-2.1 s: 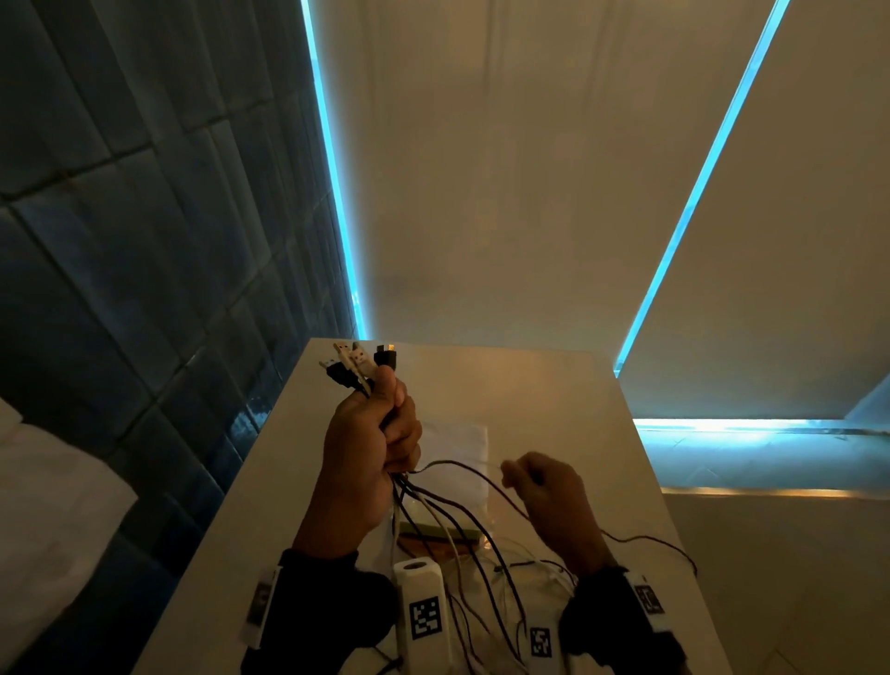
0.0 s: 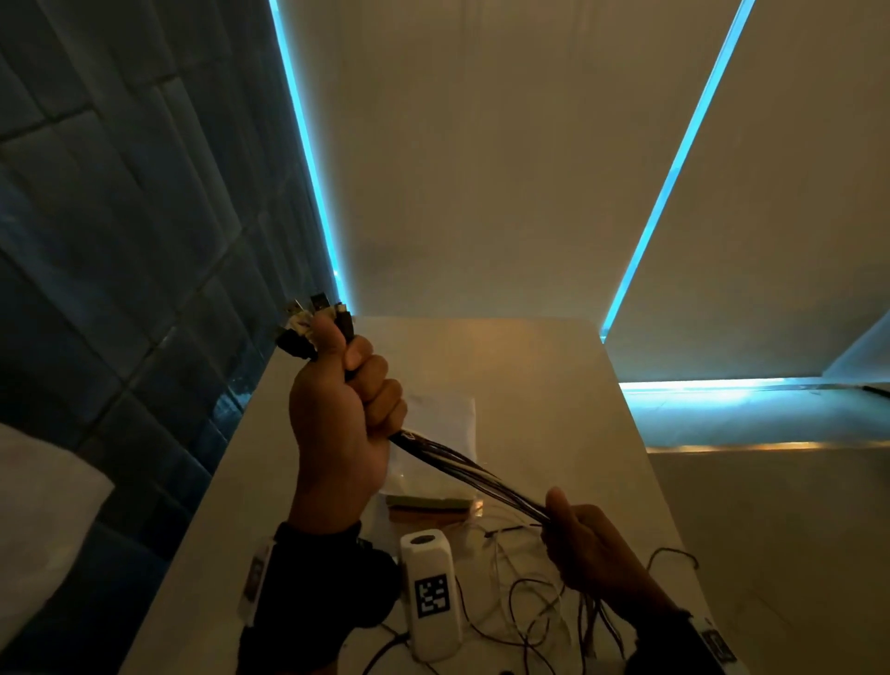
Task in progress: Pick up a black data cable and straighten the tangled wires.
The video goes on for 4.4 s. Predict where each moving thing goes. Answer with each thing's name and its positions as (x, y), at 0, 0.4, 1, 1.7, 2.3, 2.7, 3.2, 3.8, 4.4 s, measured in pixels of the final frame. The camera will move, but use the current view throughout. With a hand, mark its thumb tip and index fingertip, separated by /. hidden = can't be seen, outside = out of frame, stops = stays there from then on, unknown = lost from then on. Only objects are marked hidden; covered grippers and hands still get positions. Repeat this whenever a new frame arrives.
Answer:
bundle of black and white USB cables: (403, 440) hidden hidden (431, 472) (437, 470) (441, 461) (422, 445) (416, 458) (420, 450)
white data cable: hidden hidden hidden (556, 431) (474, 401) (457, 403) (453, 433) (451, 456) (442, 379)

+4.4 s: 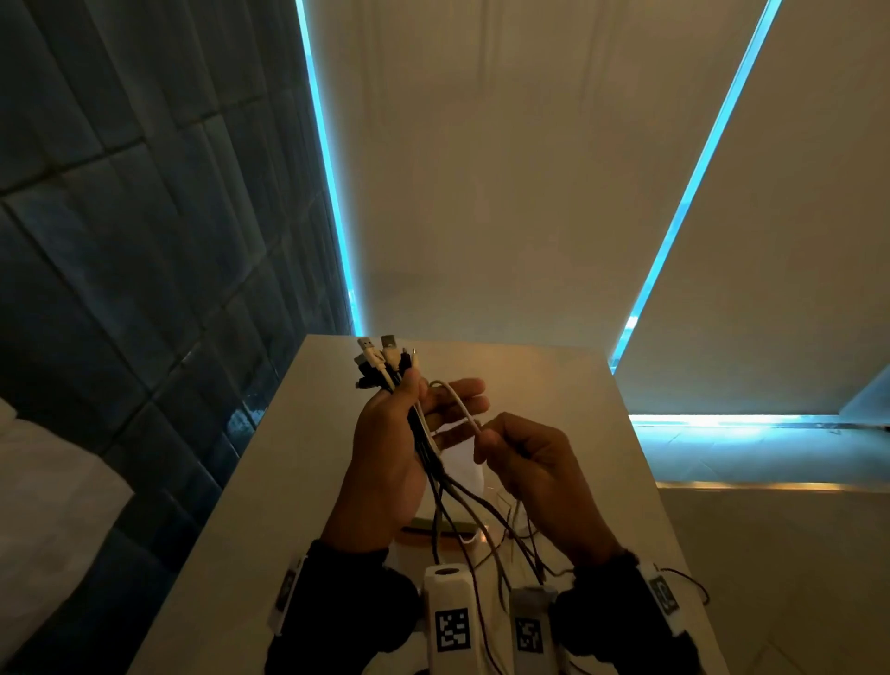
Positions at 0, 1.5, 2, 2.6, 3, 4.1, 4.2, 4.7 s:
bundle of black and white USB cables: (432, 465) (418, 466) (422, 469) (416, 460) (412, 464) (423, 457) stops
white data cable: (455, 398) (444, 461) (438, 404) (429, 400) (429, 404) (442, 399) stops
left hand: (412, 368)/(439, 384) (408, 364)/(421, 392) (409, 372)/(442, 392) (392, 359)/(402, 390) (394, 361)/(405, 390) (401, 360)/(414, 388) stops
right hand: (482, 435)/(480, 464) (489, 484)/(486, 506) (465, 420)/(463, 447) (463, 476)/(468, 501) (471, 498)/(474, 518) (476, 452)/(478, 476) (475, 456)/(479, 480) (481, 499)/(482, 519)

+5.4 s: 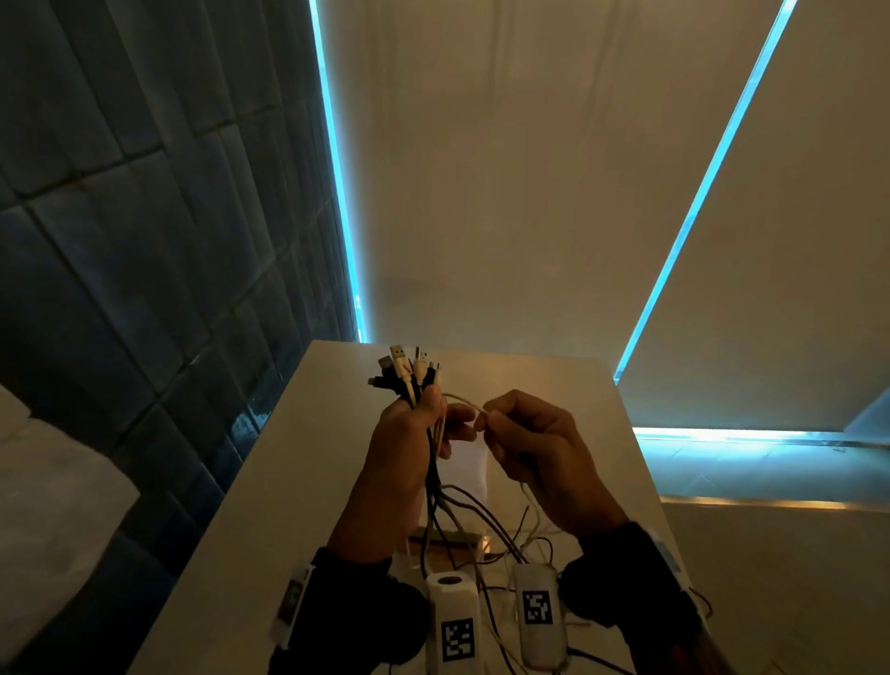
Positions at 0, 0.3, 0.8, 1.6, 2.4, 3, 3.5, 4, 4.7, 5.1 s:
bundle of black and white USB cables: (434, 482) (440, 472) (431, 470) (425, 470) (427, 465) (423, 463) (421, 476) (420, 462) (416, 471) (412, 478)
white data cable: (453, 413) (447, 417) (449, 409) (448, 419) (449, 402) (451, 406) (444, 414) (438, 400) (440, 407) (436, 422)
left hand: (432, 387)/(461, 406) (418, 376)/(433, 399) (419, 369)/(427, 402) (422, 376)/(436, 403) (410, 366)/(420, 394) (409, 366)/(419, 394) (416, 386)/(434, 413) (394, 370)/(404, 396) (396, 371)/(406, 399) (402, 379)/(413, 405)
right hand: (489, 414)/(482, 428) (476, 457)/(473, 470) (478, 482)/(479, 500) (500, 448)/(494, 462) (478, 473)/(484, 501) (485, 509)/(486, 533) (490, 415)/(483, 429) (470, 463)/(470, 484) (483, 508)/(480, 527) (507, 451)/(499, 462)

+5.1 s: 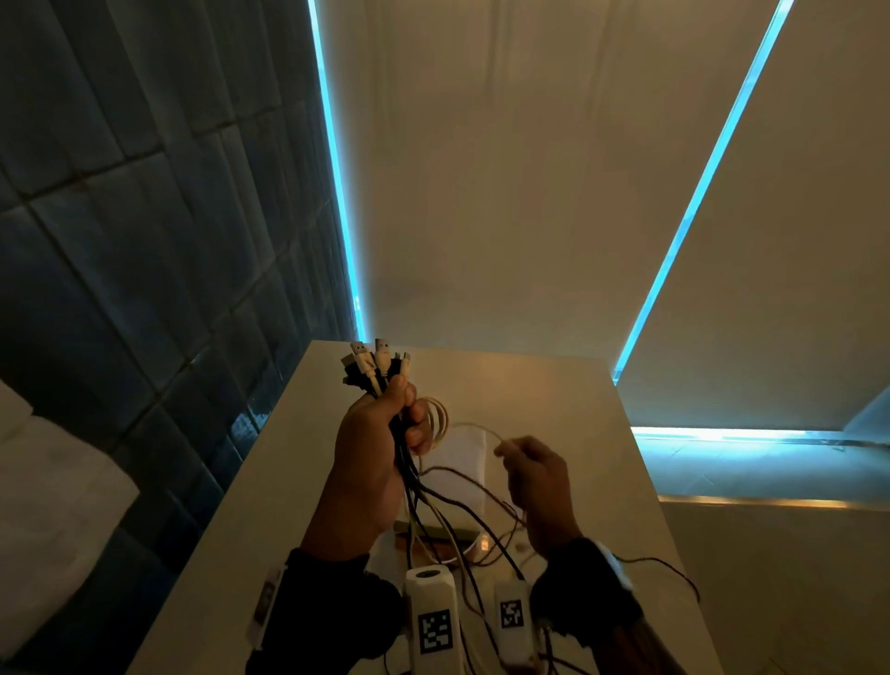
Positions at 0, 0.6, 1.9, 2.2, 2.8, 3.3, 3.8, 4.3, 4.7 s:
bundle of black and white USB cables: (409, 473) (421, 462) (406, 475) (421, 473) (425, 462) (424, 464) (420, 476) (434, 489) (407, 465)
white data cable: (434, 419) (436, 404) (427, 423) (442, 428) (445, 406) (442, 407) (447, 426) (454, 446) (430, 411)
left hand: (399, 376)/(409, 401) (401, 374)/(418, 394) (398, 384)/(410, 405) (419, 388)/(442, 398) (404, 377)/(414, 403) (397, 380)/(407, 403) (421, 385)/(428, 412) (434, 398)/(453, 413) (384, 372)/(394, 394)
right hand: (504, 448)/(497, 459) (470, 455)/(470, 480) (501, 450)/(496, 468) (468, 421)/(466, 441) (472, 457)/(484, 491) (471, 482)/(479, 510) (496, 442)/(499, 459) (473, 427)/(472, 436) (522, 446)/(517, 453)

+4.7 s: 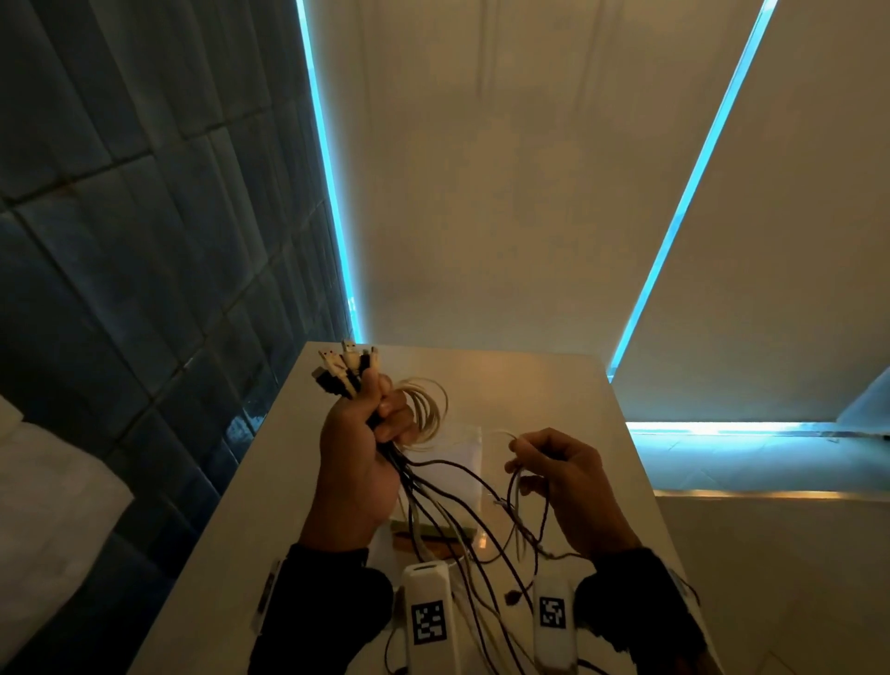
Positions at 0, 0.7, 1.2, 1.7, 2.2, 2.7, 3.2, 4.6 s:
bundle of black and white USB cables: (400, 463) (433, 491) (418, 500) (429, 504) (435, 511) (424, 511) (420, 505) (357, 484)
white data cable: (423, 409) (472, 442) (454, 465) (465, 462) (464, 473) (464, 476) (458, 469) (382, 435)
left hand: (376, 371)/(386, 393) (491, 433)/(490, 428) (458, 422)/(460, 433) (466, 408)/(476, 430) (476, 415)/(478, 434) (459, 415)/(460, 448) (446, 407)/(452, 438) (351, 377)/(371, 395)
right hand: (516, 443)/(510, 449) (499, 428)/(490, 429) (508, 434)/(521, 435) (487, 448)/(486, 465) (473, 432)/(486, 440) (533, 424)/(543, 443) (530, 431)/(528, 438) (649, 453)/(633, 464)

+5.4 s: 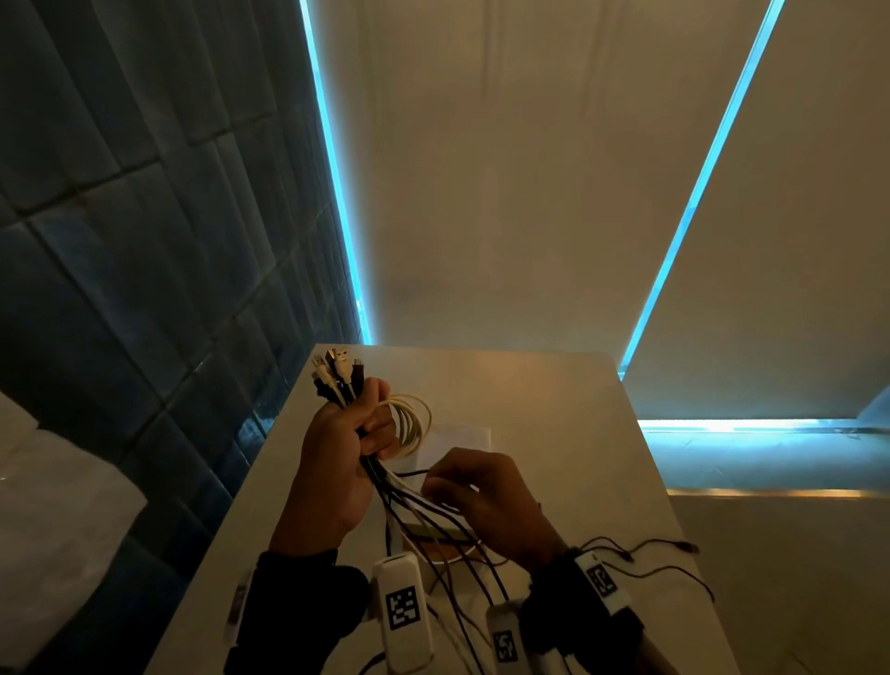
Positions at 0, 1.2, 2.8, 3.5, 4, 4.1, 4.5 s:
bundle of black and white USB cables: (375, 470) (384, 477) (393, 478) (349, 449) hidden hidden hidden
white data cable: (407, 425) (398, 440) (412, 433) (371, 400) hidden hidden hidden
left hand: (373, 383)/(387, 393) (376, 394)/(395, 405) (386, 391)/(403, 402) (328, 371)/(335, 386) unknown
right hand: (426, 480)/(424, 486) (405, 427)/(397, 450) (419, 422)/(413, 440) (698, 513)/(705, 545) unknown

